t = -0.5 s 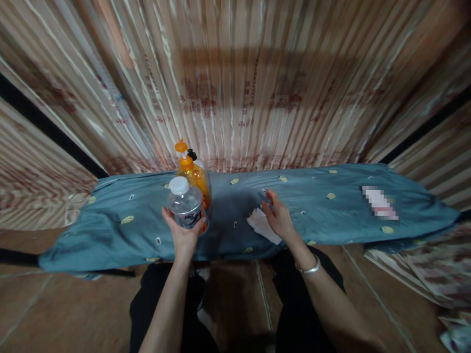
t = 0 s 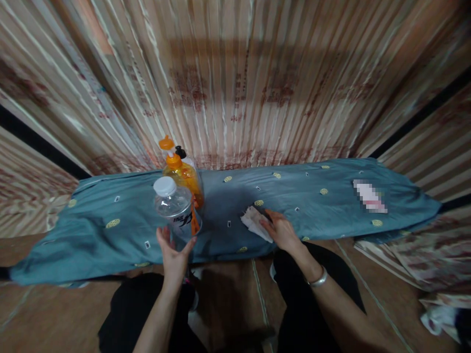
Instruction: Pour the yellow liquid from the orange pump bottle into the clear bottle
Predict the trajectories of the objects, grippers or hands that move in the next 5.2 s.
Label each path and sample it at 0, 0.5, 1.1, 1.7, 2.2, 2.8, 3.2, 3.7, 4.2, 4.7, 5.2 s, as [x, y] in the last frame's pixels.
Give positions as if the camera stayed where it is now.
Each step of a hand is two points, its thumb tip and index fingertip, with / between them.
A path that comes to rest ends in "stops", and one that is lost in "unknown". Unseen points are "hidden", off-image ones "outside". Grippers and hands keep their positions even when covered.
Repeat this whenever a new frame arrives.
white paper tissue: [255, 223] [250, 216] [244, 216] [239, 226] [248, 223] [239, 216] [254, 222] stops
orange soap bottle: [185, 180] [185, 180] [185, 180] [185, 180] [185, 180] [185, 180] [185, 180] [181, 176] [220, 182] [231, 204] [230, 209]
orange pump head with tube: [170, 152] [170, 152] [170, 152] [170, 152] [170, 152] [170, 152] [170, 152] [172, 155] [220, 141] [233, 175] [227, 180]
left hand: [195, 233]/[158, 223] [187, 230]/[156, 223] [204, 241]/[201, 237] [230, 221]/[228, 218] unknown
right hand: [259, 223]/[259, 214] [254, 212]/[251, 210] [243, 206]/[244, 205] [245, 226]/[243, 208] [255, 198]/[256, 204] [250, 204]/[247, 195] [198, 184]/[202, 164] [169, 170]/[174, 162] [211, 158]/[219, 153] [218, 188]/[229, 185] [216, 198]/[223, 188]

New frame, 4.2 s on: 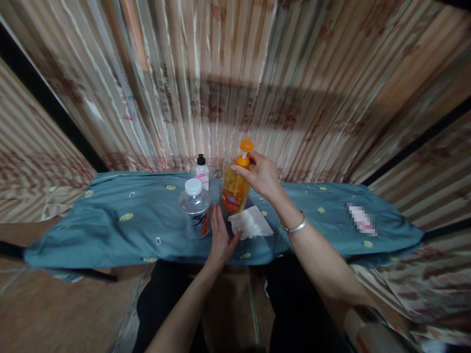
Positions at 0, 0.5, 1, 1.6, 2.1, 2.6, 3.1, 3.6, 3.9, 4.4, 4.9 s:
orange soap bottle: [235, 188] [241, 210] [241, 214] [240, 216] [241, 217] [240, 217] [239, 216] [241, 215] [241, 215] [240, 215] [238, 217]
orange pump head with tube: [245, 154] [253, 182] [251, 186] [250, 188] [250, 189] [249, 188] [249, 188] [264, 175] [285, 147] [456, 99] [280, 188]
left hand: [242, 228]/[217, 205] [254, 230]/[224, 203] [248, 225]/[226, 203] [246, 224]/[227, 204] [246, 224]/[227, 205] [246, 224]/[228, 204] [247, 225]/[227, 204] [249, 227]/[226, 204] [248, 227]/[226, 204] [248, 227]/[225, 204] [248, 234]/[221, 207]
right hand: [232, 167]/[239, 164] [236, 194]/[245, 192] [236, 201]/[240, 194] [238, 201]/[249, 190] [237, 203]/[246, 195] [238, 201]/[244, 196] [240, 199]/[240, 194] [246, 187]/[249, 185] [273, 162]/[267, 154] [418, 114]/[417, 97] [283, 191]/[277, 182]

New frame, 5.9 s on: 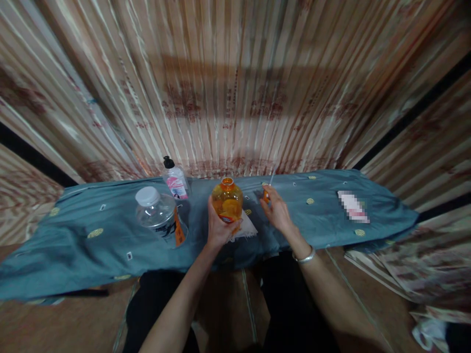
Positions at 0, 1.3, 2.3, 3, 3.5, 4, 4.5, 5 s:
white bottle cap: [147, 196] [147, 196] [149, 195] [145, 195] [181, 234] [267, 221] stops
right hand: [260, 200]/[258, 186] [229, 216]/[225, 207] [133, 201]/[156, 193] [145, 201]/[148, 196] [175, 246]/[170, 223] [264, 224]/[265, 218] [264, 227]/[263, 220] [147, 235]/[178, 186]

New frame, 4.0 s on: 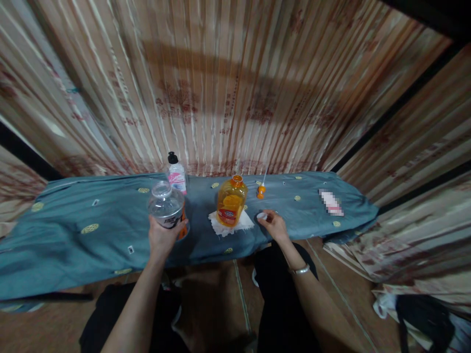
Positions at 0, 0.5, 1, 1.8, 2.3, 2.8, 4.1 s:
clear plastic bottle: [168, 209] [170, 209] [170, 206] [181, 202] [179, 206] [185, 208] [190, 214]
left hand: [177, 212]/[160, 205] [176, 214]/[164, 208] [177, 214]/[172, 209] [161, 220]/[177, 211] [163, 223]/[179, 212] [166, 224]/[179, 216] [167, 227]/[175, 223]
right hand: [260, 218]/[261, 213] [261, 220]/[259, 214] [154, 227]/[183, 181] [158, 206]/[194, 166] [222, 207]/[253, 170] unknown

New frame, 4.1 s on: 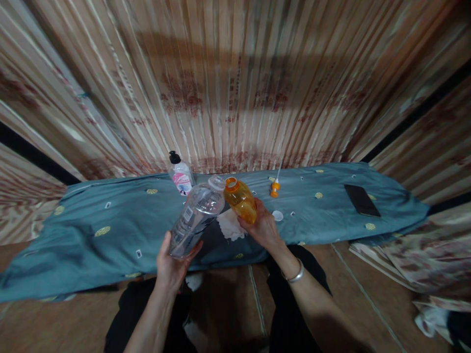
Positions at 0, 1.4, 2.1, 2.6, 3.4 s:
clear plastic bottle: [196, 217] [187, 221] [188, 217] stops
left hand: [172, 231]/[180, 226] [160, 233]/[164, 228] [170, 238]/[158, 223] [174, 239]/[151, 220] [174, 245]/[138, 218]

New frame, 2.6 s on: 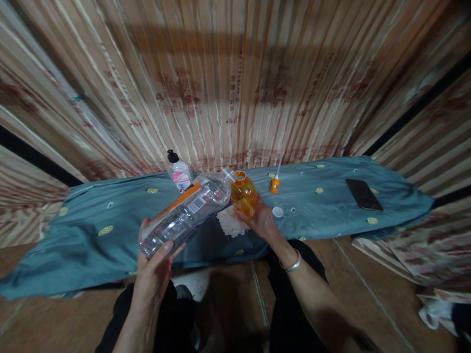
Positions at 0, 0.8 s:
left hand: [173, 237]/[151, 218] [173, 242]/[137, 217]

